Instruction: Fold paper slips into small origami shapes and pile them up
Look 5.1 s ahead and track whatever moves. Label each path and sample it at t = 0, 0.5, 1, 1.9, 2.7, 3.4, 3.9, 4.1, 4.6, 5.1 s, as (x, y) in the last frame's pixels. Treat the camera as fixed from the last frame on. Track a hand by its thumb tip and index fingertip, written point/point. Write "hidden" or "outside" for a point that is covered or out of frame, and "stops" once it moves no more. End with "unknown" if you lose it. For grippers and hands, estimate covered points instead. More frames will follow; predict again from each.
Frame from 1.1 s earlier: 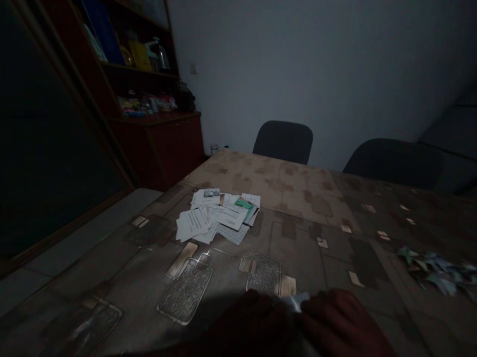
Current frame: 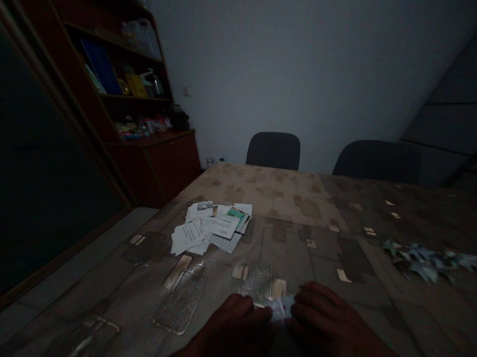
small folded paper slip: (280, 309) (285, 310) (287, 314) (284, 316) (278, 309) (281, 308) (277, 303) (283, 305) (281, 301) (286, 301)
left hand: (266, 332)/(266, 334) (264, 325)/(262, 320) (278, 309)/(267, 311) (273, 315)/(265, 311) (273, 319)/(269, 302) (271, 304)/(278, 309) (263, 294)/(267, 306) (267, 301)/(273, 312) (256, 291)/(261, 301) (265, 297)/(284, 288)
right hand: (298, 326)/(292, 327) (318, 338)/(302, 323) (296, 315)/(293, 315) (292, 314)/(290, 313) (285, 307)/(290, 309) (294, 301)/(293, 310) (309, 289)/(311, 298) (297, 293)/(296, 299) (297, 291)/(303, 306) (299, 292)/(296, 293)

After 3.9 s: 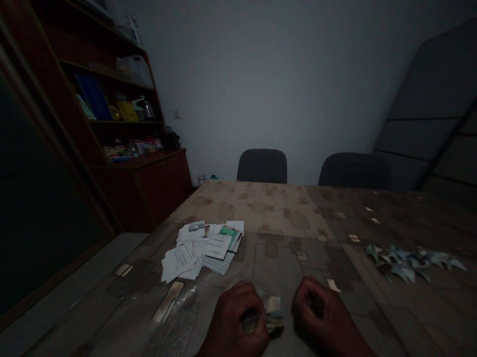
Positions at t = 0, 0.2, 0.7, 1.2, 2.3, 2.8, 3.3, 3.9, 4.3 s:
small folded paper slip: (271, 322) (277, 324) (275, 320) (280, 319) (280, 318) (278, 322) (277, 323) (279, 327) (280, 321)
left hand: (257, 314)/(261, 327) (261, 321)/(268, 333) (250, 312)/(256, 323) (260, 317)/(277, 305) (270, 316)/(277, 324) (268, 323)/(272, 326) (269, 319)/(264, 317) (276, 330)/(274, 327) (276, 309)/(274, 319)
right hand: (302, 303)/(304, 312) (291, 309)/(289, 316) (290, 306)/(297, 323) (291, 307)/(290, 309) (289, 313)/(293, 326) (289, 321)/(294, 333) (291, 327)/(292, 336) (288, 329)/(288, 336) (291, 321)/(294, 327)

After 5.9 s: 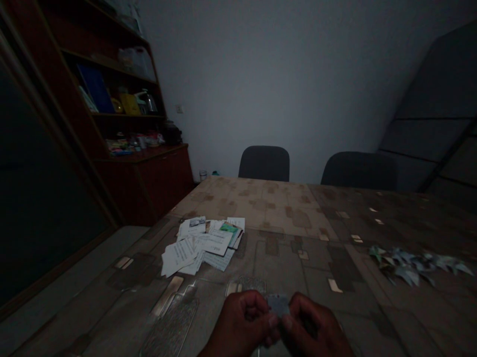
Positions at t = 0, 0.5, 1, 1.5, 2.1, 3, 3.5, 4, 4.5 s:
small folded paper slip: (278, 306) (282, 314) (282, 319) (280, 335) (279, 337) (277, 335) (279, 335) (279, 319) (280, 333)
left hand: (284, 317)/(267, 323) (273, 324)/(272, 328) (275, 320)/(273, 326) (263, 332)/(269, 338) (263, 332)/(269, 340) (264, 331)/(266, 334) (265, 332)/(269, 335) (270, 316)/(268, 322) (265, 330)/(274, 333)
right hand: (283, 316)/(295, 334) (285, 318)/(287, 328) (285, 315)/(290, 331) (285, 315)/(286, 327) (291, 317)/(286, 328) (284, 323)/(282, 331) (294, 321)/(292, 335) (288, 310)/(287, 326) (289, 314)/(290, 326)

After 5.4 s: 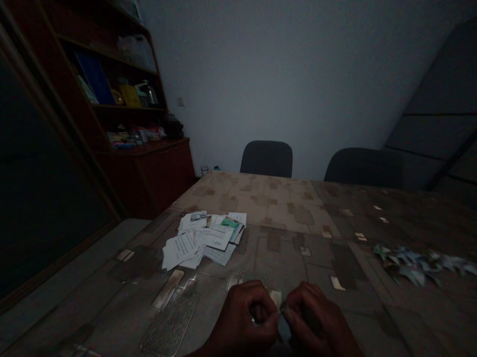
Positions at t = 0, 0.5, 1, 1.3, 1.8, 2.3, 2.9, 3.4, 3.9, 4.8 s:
small folded paper slip: (283, 324) (286, 318) (281, 315) (280, 313) (283, 308) (276, 288) (285, 300) (271, 285) (277, 327) (278, 315)
left hand: (267, 321)/(271, 327) (277, 314)/(279, 313) (274, 312)/(278, 309) (270, 302)/(271, 309) (276, 308)/(269, 318) (273, 286)/(262, 297) (276, 309)/(269, 318) (267, 295)/(257, 300) (258, 323)/(261, 332) (266, 321)/(266, 329)
right hand: (290, 309)/(293, 323) (291, 302)/(294, 316) (292, 312)/(291, 322) (296, 302)/(298, 316) (289, 311)/(290, 322) (291, 296)/(294, 308) (283, 314)/(285, 321) (300, 297)/(307, 308) (287, 330)/(280, 326) (287, 325)/(288, 336)

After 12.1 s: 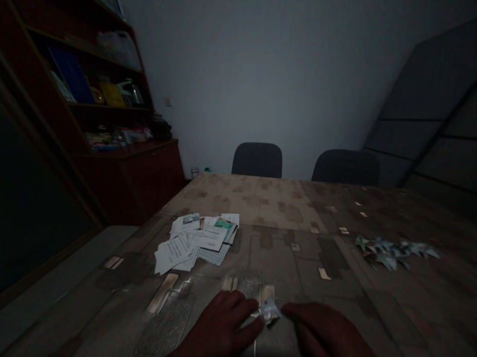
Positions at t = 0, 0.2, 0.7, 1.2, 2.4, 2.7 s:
small folded paper slip: (270, 312) (269, 310) (270, 295) (267, 296) (267, 317) (268, 316)
left hand: (257, 322)/(265, 318) (258, 322)/(265, 319) (250, 309)/(256, 289) (271, 291)/(262, 289) (250, 334)/(261, 326) (243, 338)/(254, 339)
right hand: (301, 324)/(281, 308) (286, 316)/(273, 295) (273, 291)/(281, 303) (278, 291)/(277, 294) (279, 322)/(278, 333) (276, 317)/(277, 329)

